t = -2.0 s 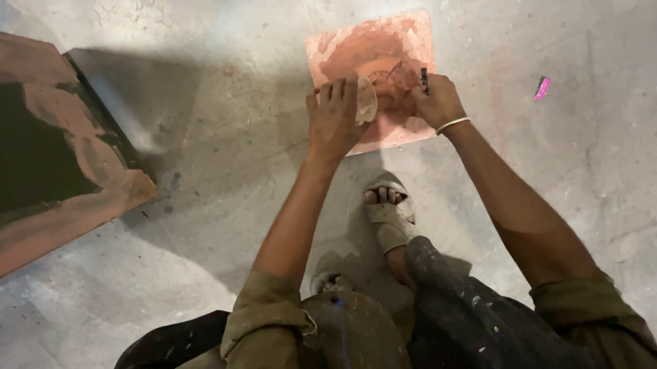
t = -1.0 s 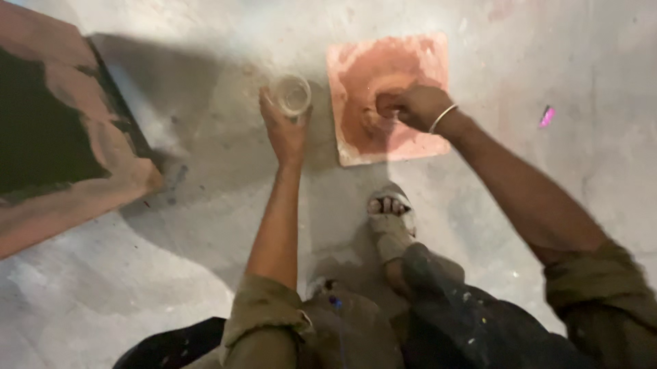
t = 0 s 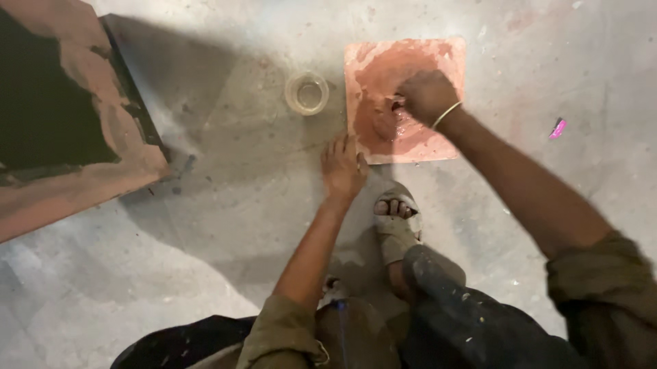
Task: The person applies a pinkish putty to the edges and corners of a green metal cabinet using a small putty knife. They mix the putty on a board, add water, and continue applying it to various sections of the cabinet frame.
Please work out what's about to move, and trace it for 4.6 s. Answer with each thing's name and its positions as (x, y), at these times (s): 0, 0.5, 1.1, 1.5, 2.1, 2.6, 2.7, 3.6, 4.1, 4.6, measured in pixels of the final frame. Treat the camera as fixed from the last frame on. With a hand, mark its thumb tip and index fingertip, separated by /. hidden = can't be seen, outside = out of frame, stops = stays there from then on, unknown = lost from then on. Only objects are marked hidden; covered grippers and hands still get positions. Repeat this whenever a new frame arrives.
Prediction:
small putty knife: (398, 103) (365, 114) (376, 146) (382, 103) (420, 113) (397, 130) (425, 104) (426, 86) (364, 126) (386, 118)
left hand: (361, 154)/(354, 133) (346, 145)/(343, 144) (349, 153)/(346, 129) (353, 156)/(346, 127) (363, 153)/(358, 131) (364, 142)/(358, 136) (361, 144)/(356, 136) (352, 152)/(352, 132) (342, 141)/(339, 126) (349, 143)/(350, 121)
right hand: (409, 96)/(405, 93) (379, 112)/(374, 109) (382, 153)/(377, 152) (399, 116)/(402, 117) (431, 125)/(429, 121) (410, 120)/(412, 120) (422, 103)/(418, 102) (430, 88)/(435, 89) (375, 127)/(366, 124) (400, 141)/(396, 142)

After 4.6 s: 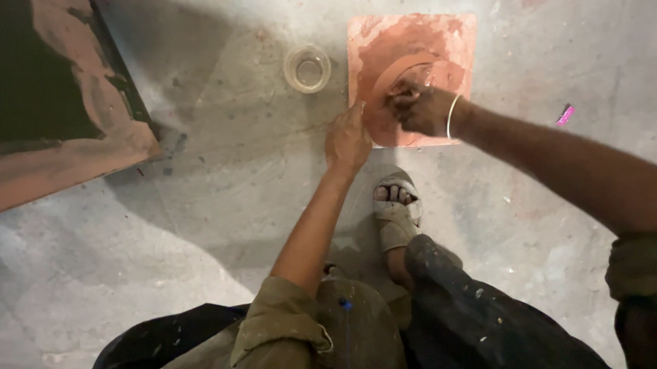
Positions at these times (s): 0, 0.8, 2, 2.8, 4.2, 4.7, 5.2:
small putty knife: (397, 100) (426, 117) (413, 79) (382, 132) (405, 68) (403, 75) (383, 67)
right hand: (411, 125)/(407, 127) (434, 125)/(435, 128) (418, 98)/(408, 93) (390, 140)/(385, 140) (412, 94)/(405, 85) (407, 98)/(396, 91) (388, 66)/(386, 63)

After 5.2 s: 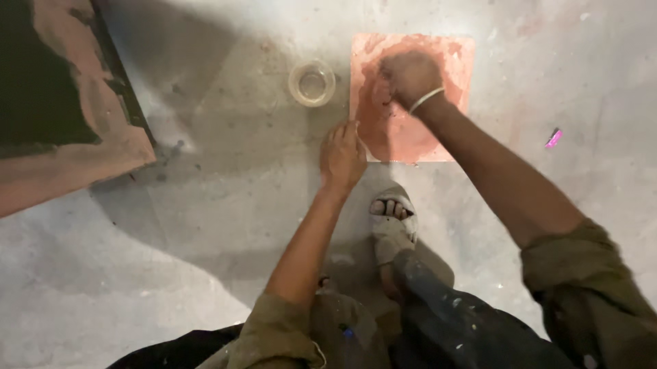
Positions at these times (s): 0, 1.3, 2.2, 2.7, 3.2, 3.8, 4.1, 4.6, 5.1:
clear plastic cup: (312, 83) (312, 83) (312, 83) (312, 83) (312, 83) (312, 83) (312, 83) (321, 93) (336, 99)
small putty knife: (387, 78) (414, 79) (435, 69) (393, 138) (430, 82) (416, 97) (417, 122) (444, 116) (402, 141)
left hand: (357, 137)/(356, 118) (363, 141)/(360, 120) (360, 141)/(357, 121) (342, 137)/(339, 117) (347, 124)/(345, 115) (333, 115)/(289, 97) (339, 117)/(288, 101) (351, 107)/(289, 88) (362, 107)/(308, 84)
right hand: (392, 77)/(390, 74) (426, 83)/(422, 83) (439, 54)/(440, 56) (394, 144)/(393, 143) (442, 92)/(427, 84) (428, 114)/(426, 111) (407, 162)/(405, 154) (440, 131)/(448, 130) (416, 131)/(409, 127)

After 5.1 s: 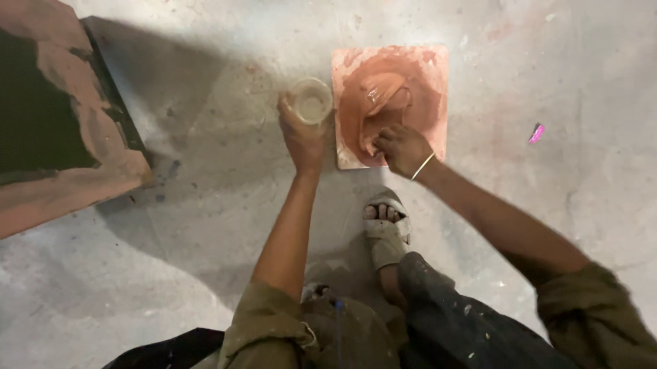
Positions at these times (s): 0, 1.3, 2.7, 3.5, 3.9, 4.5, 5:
clear plastic cup: (310, 101) (361, 109) (282, 105) (264, 107) stops
small putty knife: (378, 138) (399, 137) (372, 86) (359, 106) (378, 80) (373, 122) (368, 106)
left hand: (336, 108)/(282, 89) (360, 122)/(359, 89) (305, 121)/(255, 103) (330, 146)/(317, 132) (339, 146)/(332, 130) stops
right hand: (390, 128)/(383, 124) (402, 133)/(398, 138) (377, 79)/(377, 77) (379, 121)/(375, 124) (387, 91)/(380, 86) (385, 123)/(384, 120) (381, 124)/(375, 119)

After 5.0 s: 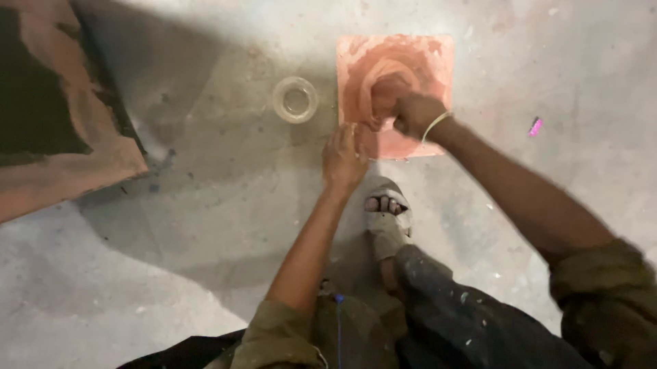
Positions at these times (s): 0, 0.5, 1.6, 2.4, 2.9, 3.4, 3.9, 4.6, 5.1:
small putty knife: (388, 100) (381, 83) (377, 146) (416, 85) (403, 97) (403, 89) (371, 125) (406, 126) (400, 107)
left hand: (361, 142)/(353, 121) (355, 140)/(348, 121) (345, 137)/(336, 114) (356, 145)/(349, 118) (358, 142)/(348, 115) (357, 144)/(351, 119) (348, 138)/(338, 111) (362, 143)/(353, 118) (362, 145)/(355, 120)
right hand: (401, 120)/(394, 114) (386, 82)/(380, 77) (382, 157)/(379, 158) (425, 94)/(413, 86) (408, 98)/(407, 97) (412, 91)/(417, 90) (376, 131)/(374, 126) (402, 118)/(409, 126) (397, 144)/(390, 128)

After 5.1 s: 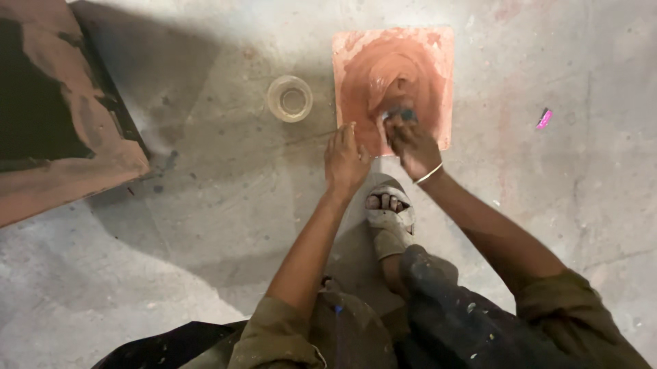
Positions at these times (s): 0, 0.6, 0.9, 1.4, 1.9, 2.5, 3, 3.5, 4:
small putty knife: (397, 108) (389, 143) (392, 135) (403, 110) (391, 119) (401, 122) hidden hidden hidden
right hand: (396, 145)/(389, 130) (394, 151)/(389, 141) (398, 145)/(393, 138) (415, 137)/(410, 127) (399, 144)/(392, 134) (408, 136)/(397, 125) unknown

